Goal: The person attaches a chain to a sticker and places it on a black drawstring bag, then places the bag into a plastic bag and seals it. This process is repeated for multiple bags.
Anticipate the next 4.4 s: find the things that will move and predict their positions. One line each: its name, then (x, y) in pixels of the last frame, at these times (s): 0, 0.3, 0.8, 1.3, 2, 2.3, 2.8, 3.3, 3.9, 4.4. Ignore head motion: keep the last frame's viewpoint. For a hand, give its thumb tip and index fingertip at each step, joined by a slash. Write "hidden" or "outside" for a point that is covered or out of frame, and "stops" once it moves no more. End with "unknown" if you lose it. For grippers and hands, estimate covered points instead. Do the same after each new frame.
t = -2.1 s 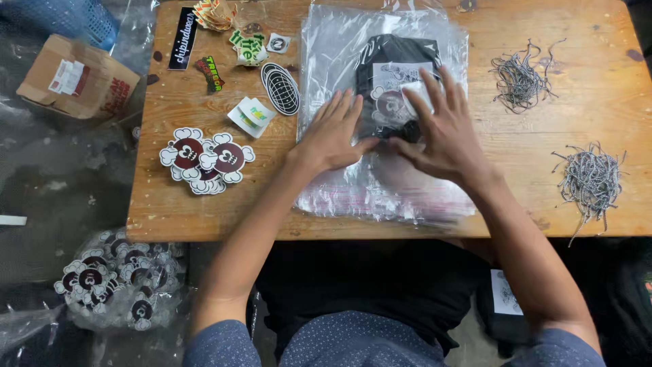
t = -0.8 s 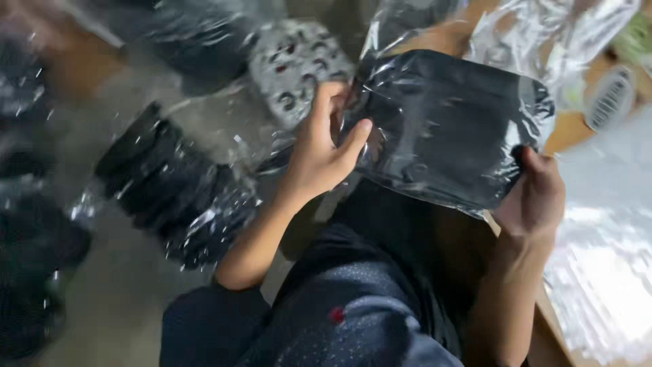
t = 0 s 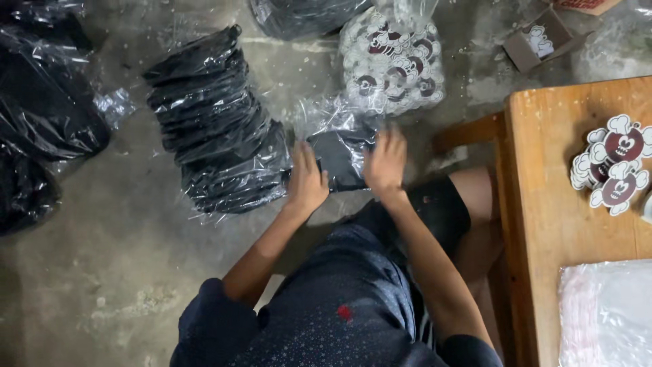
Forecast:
black pouch wrapped in clear plastic: (342, 158) (341, 156) (382, 170) hidden hidden hidden hidden hidden hidden hidden
left hand: (325, 172)/(307, 143) (333, 171)/(323, 142) (442, 220)/(445, 217) outside outside outside outside outside outside outside
right hand: (362, 151)/(380, 129) (350, 162)/(361, 134) (450, 226)/(452, 220) outside outside outside outside outside outside outside

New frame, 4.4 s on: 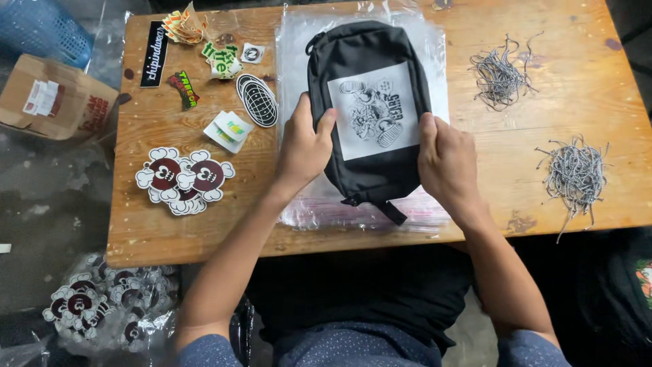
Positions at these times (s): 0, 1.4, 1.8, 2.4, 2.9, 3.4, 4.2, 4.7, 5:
black pouch with white printed patch: (371, 112) (365, 139) stops
thin tag string: hidden (648, 136) (483, 139) (315, 173) (355, 160) (403, 145) (387, 98) (384, 101) (380, 111)
maroon skull and crossbones tag: (207, 174) (207, 174) (207, 174) (208, 172) (226, 157) (374, 89) (375, 110) stops
left hand: (328, 110)/(321, 104) (637, 141)/(626, 153) (442, 151)/(437, 152) (167, 217)/(158, 213) (190, 184)/(168, 169) (362, 90)/(359, 99) (372, 115)/(366, 125) (373, 117)/(367, 128) (360, 112)/(368, 118)
right hand: (428, 113)/(427, 148) outside (596, 46)/(568, 49) (211, 185)/(221, 159) (221, 160)/(237, 162) (418, 81)/(408, 86) (394, 104)/(394, 100) (389, 106)/(389, 98) (386, 117)/(381, 110)

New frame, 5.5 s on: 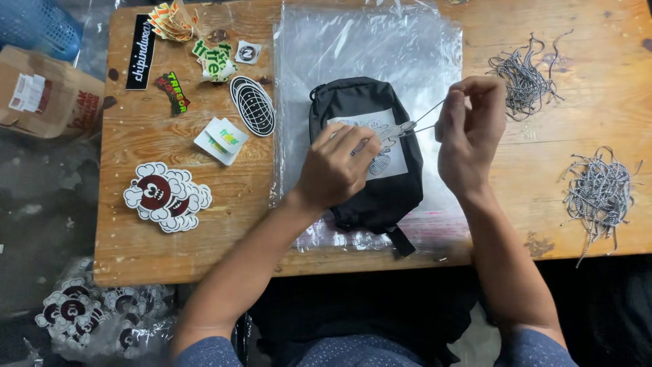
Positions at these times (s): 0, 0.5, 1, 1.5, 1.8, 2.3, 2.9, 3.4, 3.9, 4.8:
black pouch with white printed patch: (367, 153) (366, 155) (366, 103) stops
thin tag string: (428, 118) (416, 149) (413, 109) (383, 153) (379, 151) (384, 152) (379, 147) (382, 135) (371, 138) (377, 149)
maroon skull and crossbones tag: (387, 136) (390, 138) (377, 110) (380, 132) (375, 133) (376, 139) (378, 137) (383, 142) stops
left hand: (369, 144)/(377, 144) (326, 141)/(300, 107) (332, 136)/(320, 87) (363, 162)/(369, 147) (373, 158)/(362, 169) (355, 141)/(352, 151) (363, 126)/(361, 136) (375, 136)/(375, 137) (374, 137)/(356, 130) (368, 150)/(370, 134)
right hand: (462, 92)/(455, 89) (421, 137)/(418, 134) (423, 91)/(424, 90) (391, 161)/(388, 159) (390, 169)/(398, 146) (405, 152)/(411, 142) (392, 156)/(391, 147) (391, 136)/(389, 130) (377, 141)/(377, 136) (388, 156)/(383, 157)

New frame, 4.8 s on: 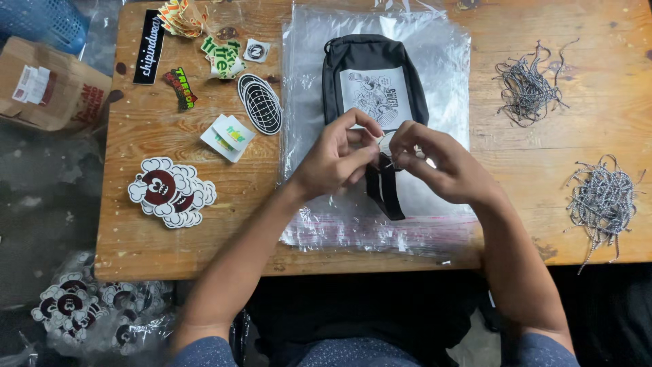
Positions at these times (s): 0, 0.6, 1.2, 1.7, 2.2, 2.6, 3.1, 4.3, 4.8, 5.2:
thin tag string: (385, 149) (382, 150) (381, 151) (384, 147) (381, 148) (379, 146) (376, 144) (378, 136) (381, 146) (379, 145)
maroon skull and crossbones tag: (392, 145) (386, 144) (389, 149) (390, 152) (391, 151) (400, 152) (397, 150) (403, 153) (396, 150) (399, 148)
left hand: (376, 150)/(378, 134) (378, 151)/(387, 147) (370, 145)/(374, 150) (378, 147)/(383, 156) (375, 147)/(379, 158) (376, 144)/(380, 150) (376, 147)/(377, 152) (376, 138)/(380, 138) (370, 146)/(374, 149) (365, 146)/(369, 150)
right hand: (395, 157)/(391, 157) (384, 149)/(382, 154) (384, 152)/(381, 155) (390, 142)/(388, 150) (385, 146)/(385, 152) (381, 146)/(382, 144) (385, 148)/(381, 153) (385, 142)/(379, 139) (391, 142)/(388, 139) (391, 141)/(391, 134)

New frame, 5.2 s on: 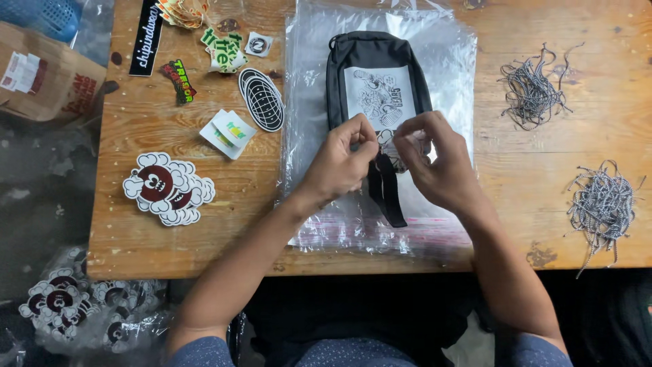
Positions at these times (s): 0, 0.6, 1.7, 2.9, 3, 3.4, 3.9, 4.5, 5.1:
black pouch with white printed patch: (378, 99) (378, 99) (380, 100) (479, 250) (486, 248) (465, 291) (438, 198) (423, 107) (427, 100)
thin tag string: (387, 146) (397, 164) (365, 152) (521, 322) (530, 321) outside (455, 254) hidden hidden
maroon skull and crossbones tag: (407, 149) (424, 134) (367, 114) (491, 283) (498, 280) (490, 323) (436, 224) (411, 114) (410, 108)
clear plastic bag with pink seal strip: (379, 124) (379, 124) (379, 124) (377, 132) (377, 131) (384, 137) (383, 142) (390, 144) (389, 135)
left hand: (372, 146)/(376, 150) (394, 176)/(365, 144) (363, 114)/(315, 106) (356, 211)/(350, 204) (359, 200)/(352, 201) (392, 176)/(383, 182) (399, 179)/(411, 184) (415, 197)/(407, 207) (316, 215)/(322, 169)
right hand: (398, 141)/(399, 134) (418, 157)/(418, 127) (403, 108)/(434, 93) (494, 260)/(514, 254) (512, 267)/(521, 250) (505, 306)/(499, 276) (441, 199)/(455, 199) (412, 143)/(426, 135) (399, 138)/(414, 135)

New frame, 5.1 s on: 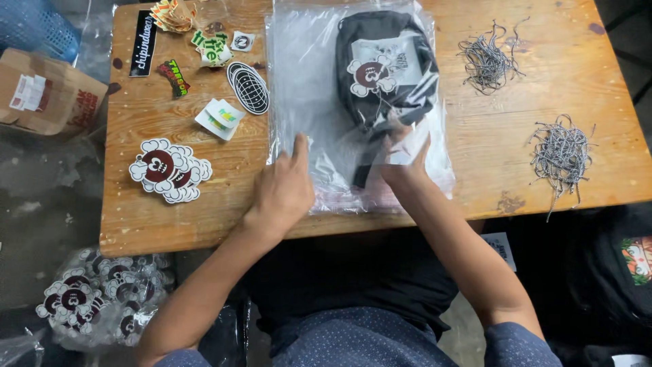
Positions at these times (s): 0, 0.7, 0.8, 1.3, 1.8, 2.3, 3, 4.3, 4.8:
small white sticker with green logo: hidden hidden hidden hidden hidden hidden (203, 113) (392, 94) (399, 100)
left hand: (297, 175)/(299, 136) (301, 163)/(300, 159) (303, 175)/(300, 165) (371, 99)/(360, 58) (367, 106)/(353, 67) (208, 90)/(205, 85) (181, 101)/(185, 91) (375, 134)/(380, 135) (302, 174)/(325, 148)
right hand: (369, 109)/(384, 108) (408, 122)/(422, 112) (376, 167)/(407, 137) (381, 95)/(398, 54) (379, 102)/(393, 64) (242, 75)/(239, 56) (223, 115)/(208, 114) (370, 131)/(403, 98) (419, 192)/(438, 187)

